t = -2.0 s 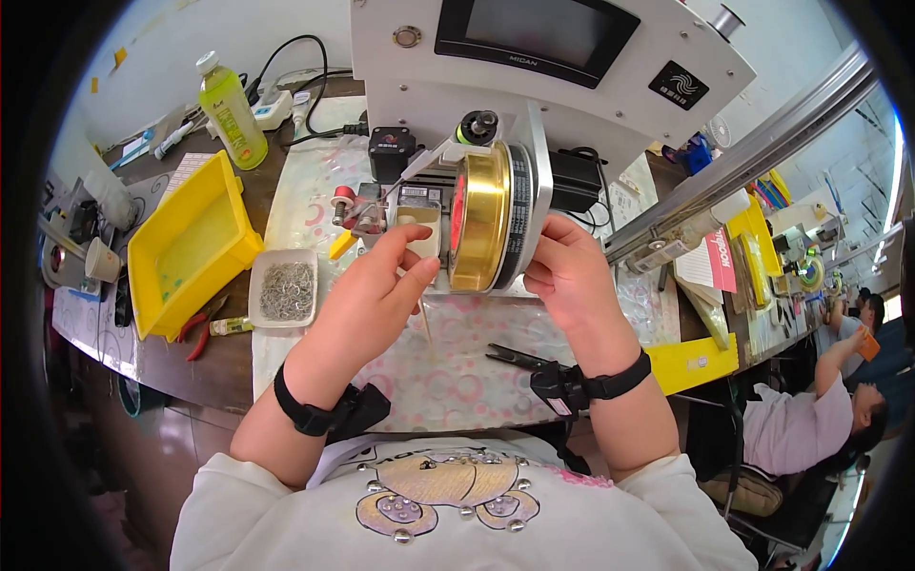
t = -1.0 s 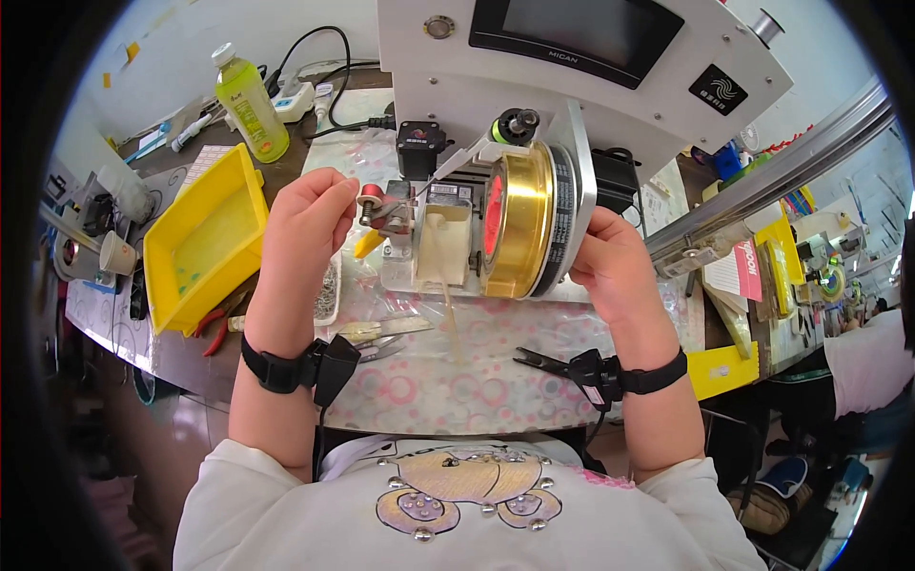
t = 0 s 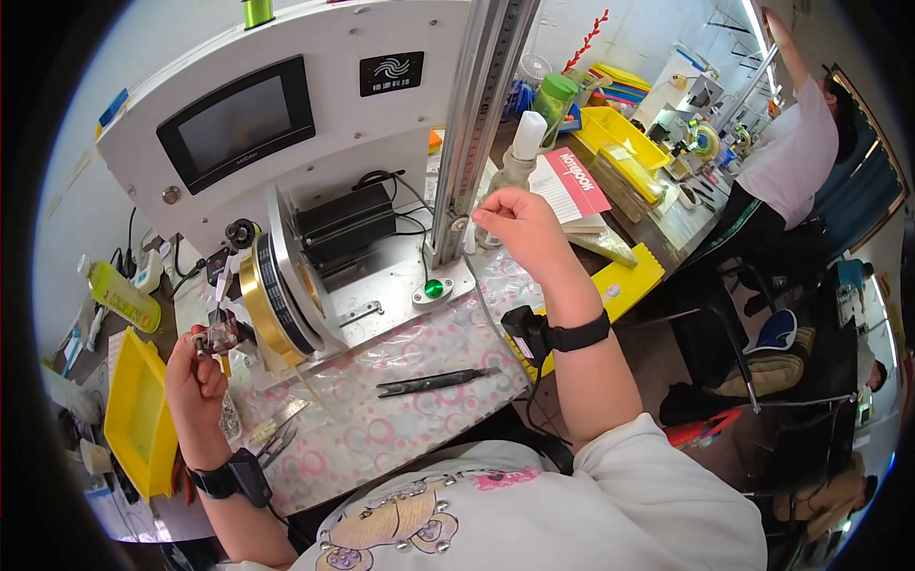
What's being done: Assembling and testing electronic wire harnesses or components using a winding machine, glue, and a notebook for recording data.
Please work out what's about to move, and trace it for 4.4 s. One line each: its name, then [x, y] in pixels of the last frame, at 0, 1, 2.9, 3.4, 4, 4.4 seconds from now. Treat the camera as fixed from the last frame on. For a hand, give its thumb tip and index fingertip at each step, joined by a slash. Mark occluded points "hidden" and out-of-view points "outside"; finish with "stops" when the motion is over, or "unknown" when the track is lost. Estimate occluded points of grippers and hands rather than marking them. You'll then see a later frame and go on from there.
pink and white notebook: [573, 188] [573, 188] [620, 183] [626, 273] [308, 304] [324, 343]
right hand: [476, 215]/[482, 220] [578, 275]/[584, 279] [643, 196]/[642, 183] [660, 393]/[658, 298] [566, 289]/[500, 242] [579, 289]/[454, 264]

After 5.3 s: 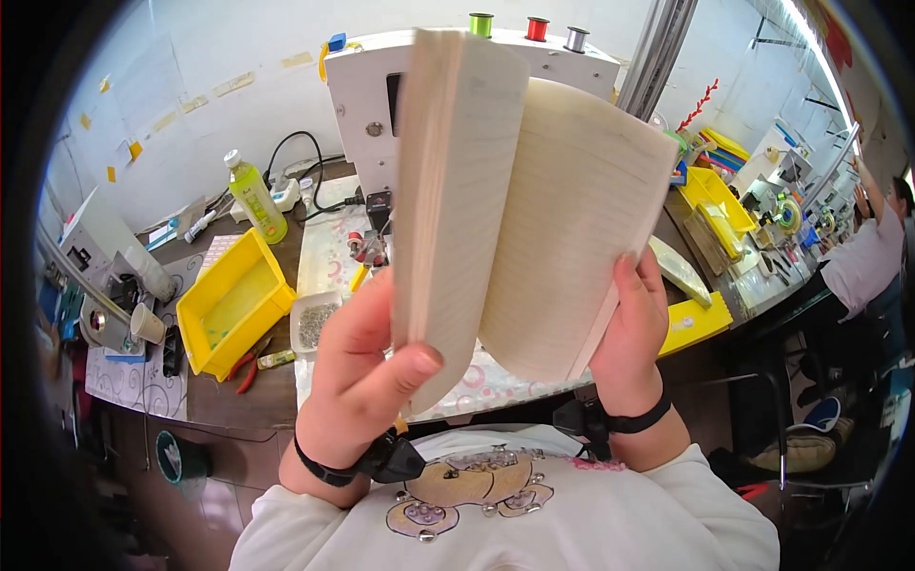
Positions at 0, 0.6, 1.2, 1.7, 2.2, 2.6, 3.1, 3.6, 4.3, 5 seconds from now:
pink and white notebook: [508, 228] [490, 228] [496, 205] [447, 232] [485, 222] [501, 229] [499, 260] [576, 297] [613, 333] [619, 400]
grey pen: [643, 246] [643, 246] [643, 246] [643, 246] [673, 240] [704, 234] [752, 224] [696, 224] [575, 230] [599, 284]
left hand: [441, 350]/[434, 255] [403, 263]/[425, 237] [552, 435]/[569, 366] [403, 330]/[385, 270] [433, 300]/[422, 250] [453, 312]/[446, 251] [452, 348]/[443, 275] [497, 369]/[514, 315] [528, 383]/[543, 355] [509, 391]/[530, 366]
right hand: [629, 250]/[608, 221] [593, 250]/[564, 213] [583, 278]/[596, 229] [576, 348]/[593, 277] [629, 260]/[627, 256] [641, 258]/[639, 255] [748, 275]/[750, 267] [621, 285]/[601, 290] [559, 192]/[547, 228] [590, 250]/[574, 286]

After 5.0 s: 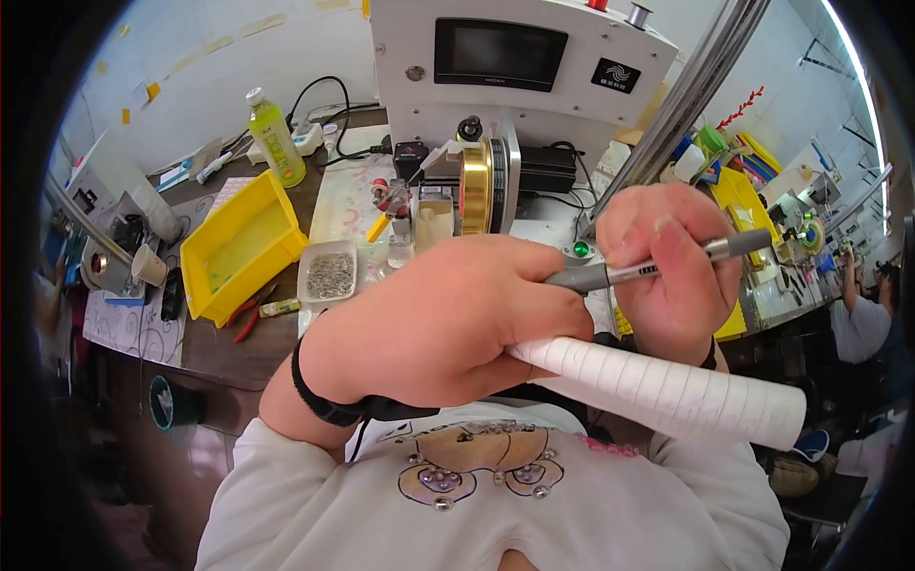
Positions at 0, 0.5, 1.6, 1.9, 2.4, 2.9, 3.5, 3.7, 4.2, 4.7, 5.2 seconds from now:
pink and white notebook: [658, 393] [507, 190] [599, 154] [590, 145] [568, 156] [566, 271] [579, 349] [576, 340] [562, 440] [598, 334] [562, 196]
grey pen: [658, 266] [799, 198] [472, 362] [445, 365] [426, 354] [794, 298] [578, 312] [568, 291] [546, 354] [585, 244] [668, 274]
left hand: [542, 370]/[568, 345] [415, 248]/[421, 218] [497, 331]/[513, 253] [499, 320]/[503, 257] [503, 309]/[504, 268] [447, 285]/[476, 256] [469, 326]/[501, 307] [464, 332]/[499, 309] [442, 391]/[477, 379] [503, 341]/[522, 318] [503, 236]/[512, 209]
right hand: [659, 226]/[632, 262] [870, 263]/[828, 181] [542, 338]/[551, 324] [536, 314]/[572, 296] [528, 306]/[561, 280] [851, 361]/[804, 303] [616, 323]/[559, 285] [580, 298]/[529, 256] [535, 364]/[532, 318] [611, 228]/[565, 217] [622, 276]/[634, 219]

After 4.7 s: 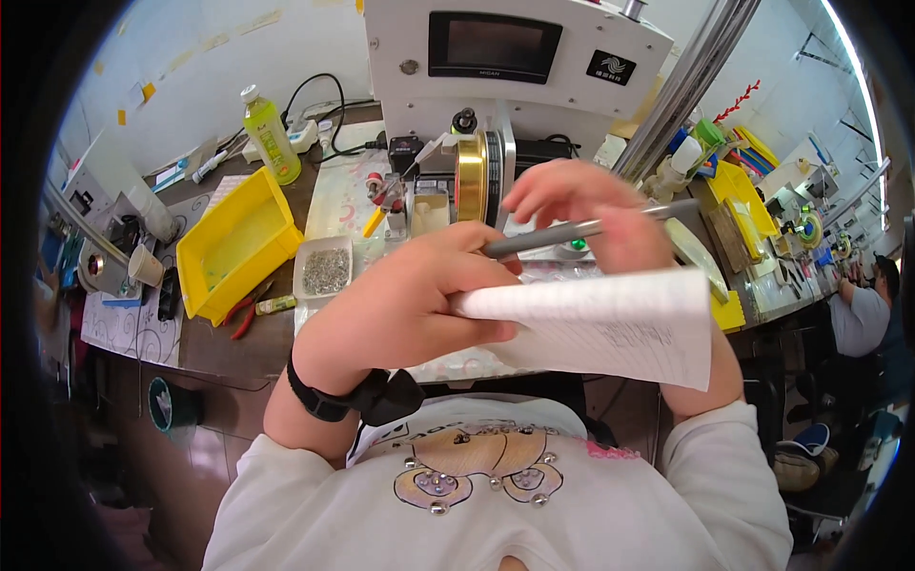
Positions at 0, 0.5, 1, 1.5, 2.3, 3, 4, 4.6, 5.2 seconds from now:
pink and white notebook: [600, 325] [563, 188] [778, 249] [699, 228] [677, 241] stops
grey pen: [589, 228] [663, 281] [795, 323] [717, 283] [689, 230] hidden hidden [649, 233] [649, 233]
left hand: [504, 333]/[523, 309] [504, 227]/[514, 201] [318, 201]/[377, 198] [265, 208]/[306, 205] [294, 202]/[324, 201] [375, 190]/[372, 180] [416, 178]/[418, 174] [380, 282]/[385, 278] [393, 271]/[406, 255]
right hand: [614, 218]/[568, 207] [624, 269]/[636, 212] [781, 303]/[783, 284] [713, 242]/[711, 247] [688, 217]/[695, 206] [558, 234]/[558, 210] [456, 134]/[446, 101] [424, 260]/[425, 235] [420, 207]/[412, 210]

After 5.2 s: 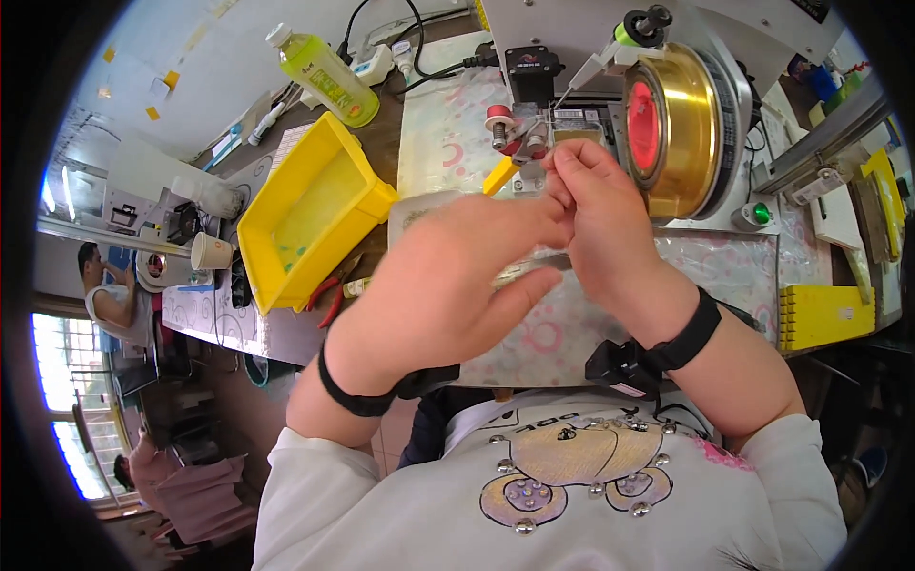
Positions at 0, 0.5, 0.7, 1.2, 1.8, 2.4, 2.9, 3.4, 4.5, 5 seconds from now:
thin wooden glue stick: hidden hidden hidden hidden [611, 286] [619, 229] [621, 192] [609, 230] [564, 225] [564, 225]
left hand: [535, 270]/[556, 245] [537, 108]/[564, 123] [544, 110]/[560, 133] [520, 122]/[518, 113] [567, 213]/[576, 206] [550, 197]/[553, 193] [567, 225]/[568, 198] [563, 217]/[565, 192] [534, 187]/[541, 187] [543, 207]/[553, 203]
right hand: [561, 154]/[548, 160] [559, 142]/[551, 157] [561, 129]/[548, 138] [576, 206]/[579, 164] [622, 270]/[594, 254] [636, 279]/[619, 243] [656, 328]/[642, 276] [635, 280]/[614, 238] [758, 269]/[770, 223] [761, 268]/[769, 232]

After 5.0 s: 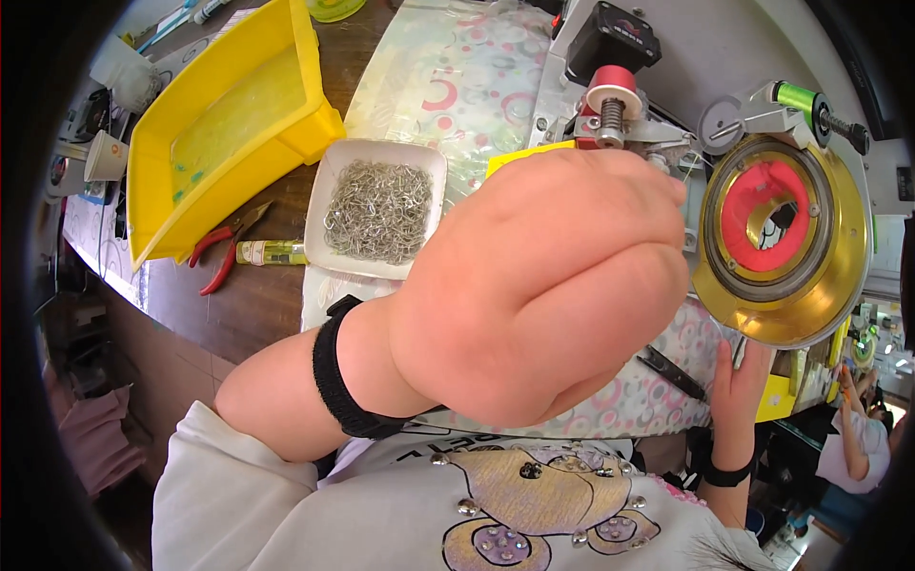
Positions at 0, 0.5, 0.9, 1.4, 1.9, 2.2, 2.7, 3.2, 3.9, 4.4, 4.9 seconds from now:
left hand: [610, 262]/[649, 280] [613, 263]/[645, 269] [612, 253]/[646, 252] [574, 33]/[604, 55] [512, 127]/[513, 116] [491, 105]/[499, 63] [555, 119]/[544, 110] [556, 105]/[560, 93] stops
right hand: [727, 345]/[746, 314] [729, 348]/[749, 319] [731, 380]/[760, 342] [707, 384]/[741, 352] [703, 384]/[739, 352] [706, 382]/[741, 350] [702, 383]/[738, 351] stops

